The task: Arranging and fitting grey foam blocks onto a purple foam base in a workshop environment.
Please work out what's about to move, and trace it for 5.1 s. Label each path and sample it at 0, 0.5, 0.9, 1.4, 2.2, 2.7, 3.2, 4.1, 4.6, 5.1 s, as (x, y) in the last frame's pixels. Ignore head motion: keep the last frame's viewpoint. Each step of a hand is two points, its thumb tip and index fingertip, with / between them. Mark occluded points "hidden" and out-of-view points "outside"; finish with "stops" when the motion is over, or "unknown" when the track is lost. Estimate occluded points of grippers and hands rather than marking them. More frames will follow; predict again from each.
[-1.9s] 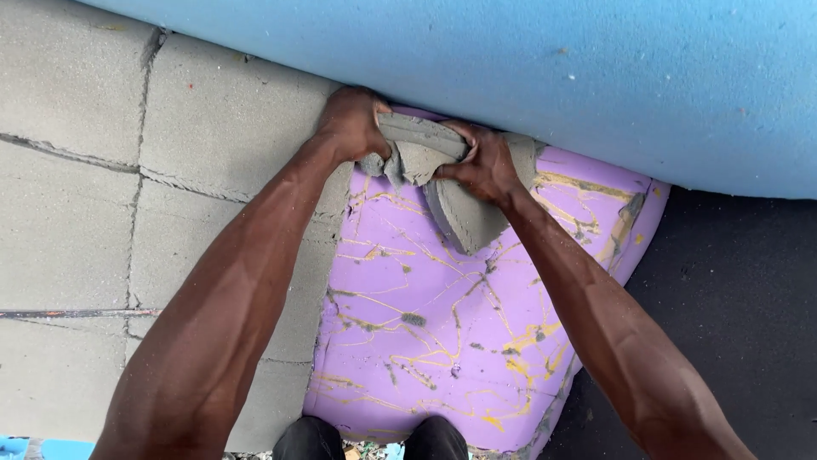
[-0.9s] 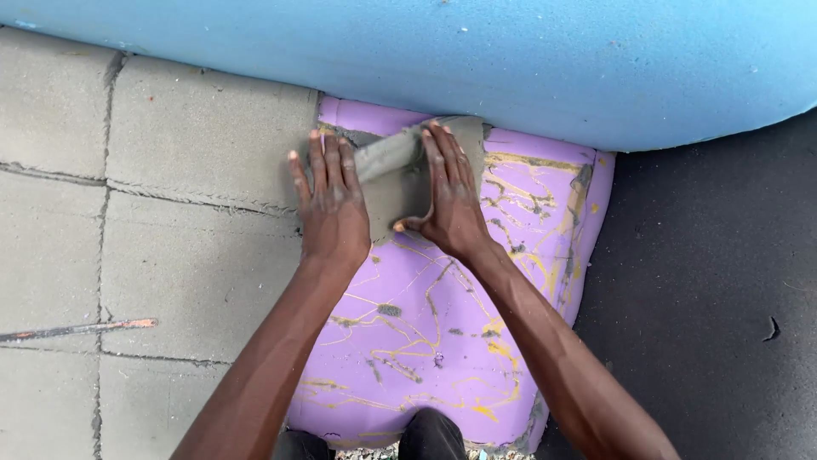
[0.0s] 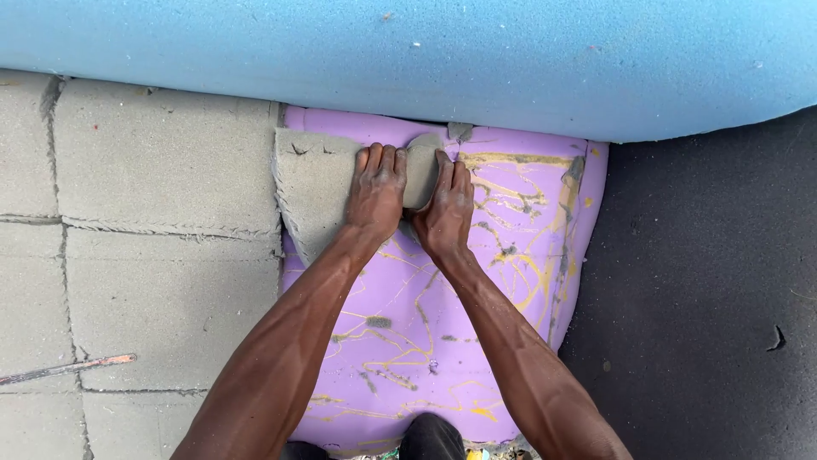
grey foam block: (357, 185) (339, 305) outside outside outside stops
hacksaw blade: (61, 369) (61, 369) (61, 369) (61, 369) (45, 370) (216, 354) (358, 340) stops
grey foam block: (153, 428) (153, 428) (153, 428) (153, 428) (153, 428) (153, 428) (153, 428) (153, 428) (197, 440) (202, 438)
left hand: (394, 177)/(400, 153) (388, 298)/(399, 281) outside outside outside outside/(96, 457) (114, 459)/(69, 454) (173, 415)/(170, 390) (166, 375)/(177, 355) (200, 414)/(192, 367)
right hand: (415, 210)/(437, 149) (416, 316)/(429, 278) (360, 432)/(377, 444) outside (58, 407)/(81, 409) unknown

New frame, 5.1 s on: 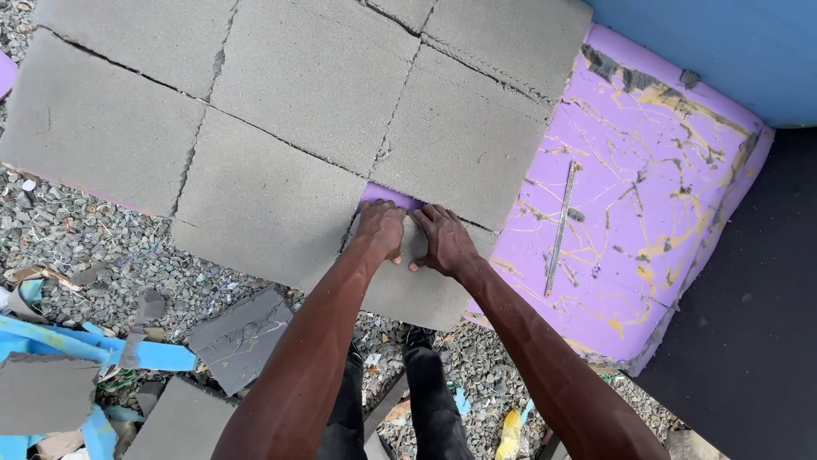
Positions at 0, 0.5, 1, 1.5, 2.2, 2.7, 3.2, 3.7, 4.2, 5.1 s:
grey foam block: (415, 271) (410, 271) (409, 272) (404, 275) (404, 288) (404, 289) (395, 298) (394, 308) (393, 341) (414, 345)
left hand: (399, 260)/(399, 220) (403, 236)/(396, 245) (394, 280)/(402, 250) (396, 263)/(401, 256) (395, 296)/(398, 289) (398, 297)/(396, 288) (390, 303)/(388, 294) (387, 314)/(389, 302) (387, 344)/(387, 335) (414, 414)/(402, 342)
right hand: (413, 268)/(409, 217) (409, 244)/(416, 233) (409, 320)/(408, 247) (409, 297)/(413, 253) (409, 301)/(406, 297) (404, 313)/(402, 282) (395, 311)/(399, 291) (394, 312)/(397, 307) (396, 344)/(398, 341) (449, 230)/(483, 227)

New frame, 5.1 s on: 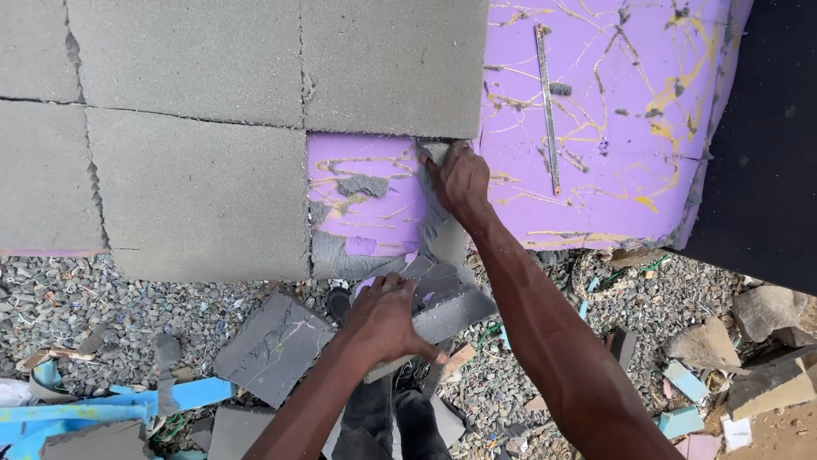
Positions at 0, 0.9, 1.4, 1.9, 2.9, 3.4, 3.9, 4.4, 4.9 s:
grey foam block: (428, 294) (401, 320) (404, 318) (407, 302) (410, 315) (412, 306) (418, 306) (423, 284) (438, 299)
left hand: (445, 365)/(411, 294) (406, 264)/(332, 270) (384, 262)/(366, 275) (386, 260)/(358, 270) (388, 260)/(361, 276) (409, 260)/(380, 276) (402, 260)/(382, 267) (403, 261)/(385, 251) (398, 256)/(391, 257)
right hand: (425, 159)/(461, 140) (456, 354)/(468, 346) (517, 351)/(542, 344) (462, 239)/(446, 272) (442, 279)/(460, 282) (442, 266)/(463, 275) (442, 270)/(464, 274) (430, 250)/(428, 247) (432, 250)/(430, 259)

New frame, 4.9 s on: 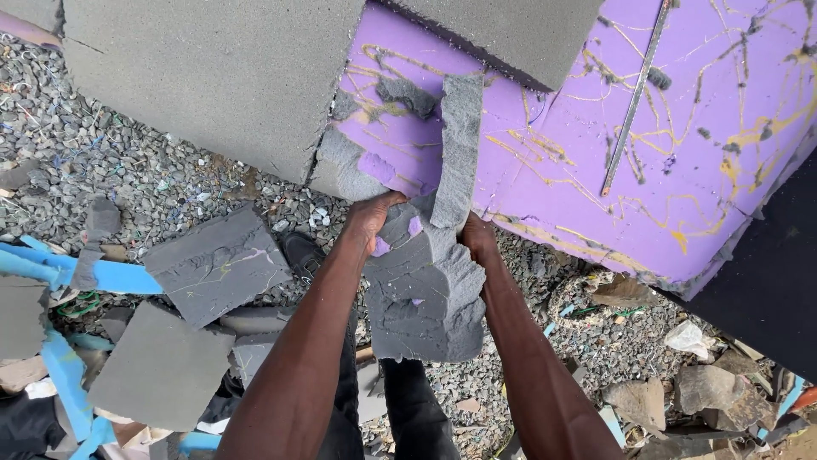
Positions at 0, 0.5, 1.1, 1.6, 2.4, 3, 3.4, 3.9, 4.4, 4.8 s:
grey foam block: (424, 268) (348, 314) (318, 350) (110, 391) (87, 295) stops
small grey foam scrap: hidden hidden (332, 156) (332, 156) (349, 154) (425, 214) hidden hidden hidden hidden
left hand: (408, 201)/(396, 202) (367, 234)/(345, 233) (320, 281)/(292, 269) (186, 349)/(81, 332) (343, 155)/(354, 187) (446, 228)/(430, 246) (361, 231)/(365, 248) (334, 175)/(375, 165) (298, 212)/(308, 220) (89, 65)/(40, 65)
right hand: (447, 210)/(438, 220) (403, 278)/(386, 288) (380, 327)/(372, 329) (396, 325)/(397, 328) (382, 111)/(417, 89) (405, 97)/(413, 80) (409, 90)/(412, 84) (416, 95)/(428, 91) (400, 97)/(426, 91) (296, 17)/(298, 5)

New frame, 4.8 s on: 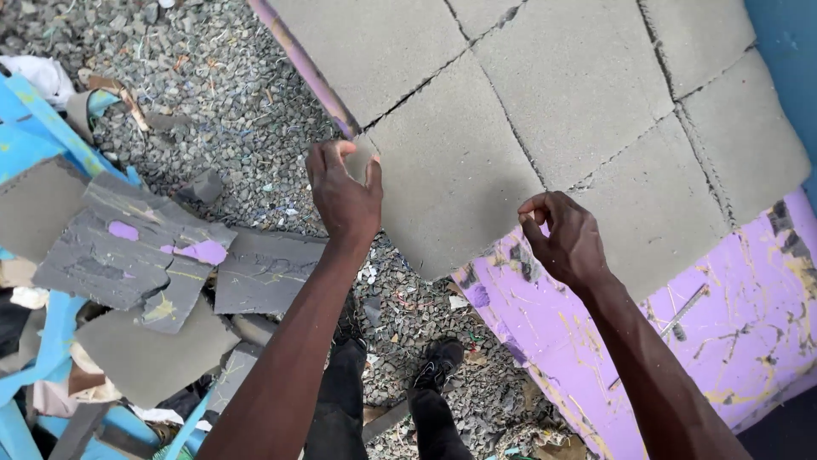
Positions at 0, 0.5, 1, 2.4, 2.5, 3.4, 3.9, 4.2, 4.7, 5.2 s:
grey foam block: (645, 204) (645, 204) (645, 204) (657, 226) (655, 221) (615, 220) (629, 224) (622, 231) (623, 240) (602, 239)
left hand: (372, 162)/(352, 153) (593, 182)/(598, 168) (656, 175)/(691, 154) (653, 211)/(676, 183) (646, 216)/(681, 171) (632, 213)/(626, 214) (641, 234)/(646, 230) (618, 263)/(644, 237) (609, 266)/(629, 199) (590, 227)/(610, 209)
right hand: (524, 219)/(528, 213) (636, 233)/(640, 209) (678, 202)/(722, 165) (682, 245)/(732, 194) (683, 267)/(730, 207) (640, 265)/(679, 224) (684, 263)/(700, 247) (662, 278)/(675, 215) (597, 283)/(656, 225) (606, 263)/(624, 243)

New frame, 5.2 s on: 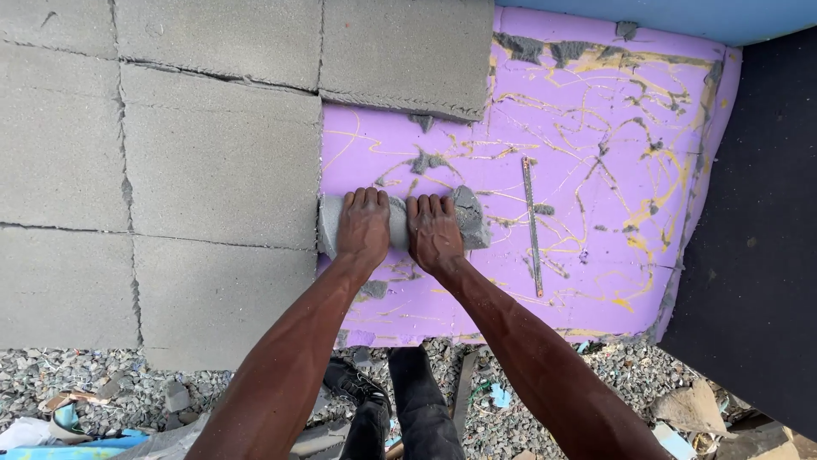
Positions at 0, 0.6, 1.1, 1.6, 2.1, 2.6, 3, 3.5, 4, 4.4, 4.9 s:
grey foam block: (401, 221) (395, 324) outside hidden hidden hidden hidden hidden hidden hidden hidden
left hand: (384, 220)/(381, 197) (374, 344)/(380, 313) outside (302, 441)/outside (393, 126)/(382, 64) (394, 71)/outside (399, 70)/outside (398, 48)/(394, 18) (417, 77)/outside (390, 58)/(403, 6) (400, 62)/(409, 41)
right hand: (419, 236)/(414, 211) (413, 359)/(409, 317) outside (321, 430)/(349, 455) (417, 159)/(413, 142) (416, 9)/outside (407, 24)/outside (419, 19)/outside (434, 108)/outside (433, 110)/(415, 17) (426, 71)/(424, 48)

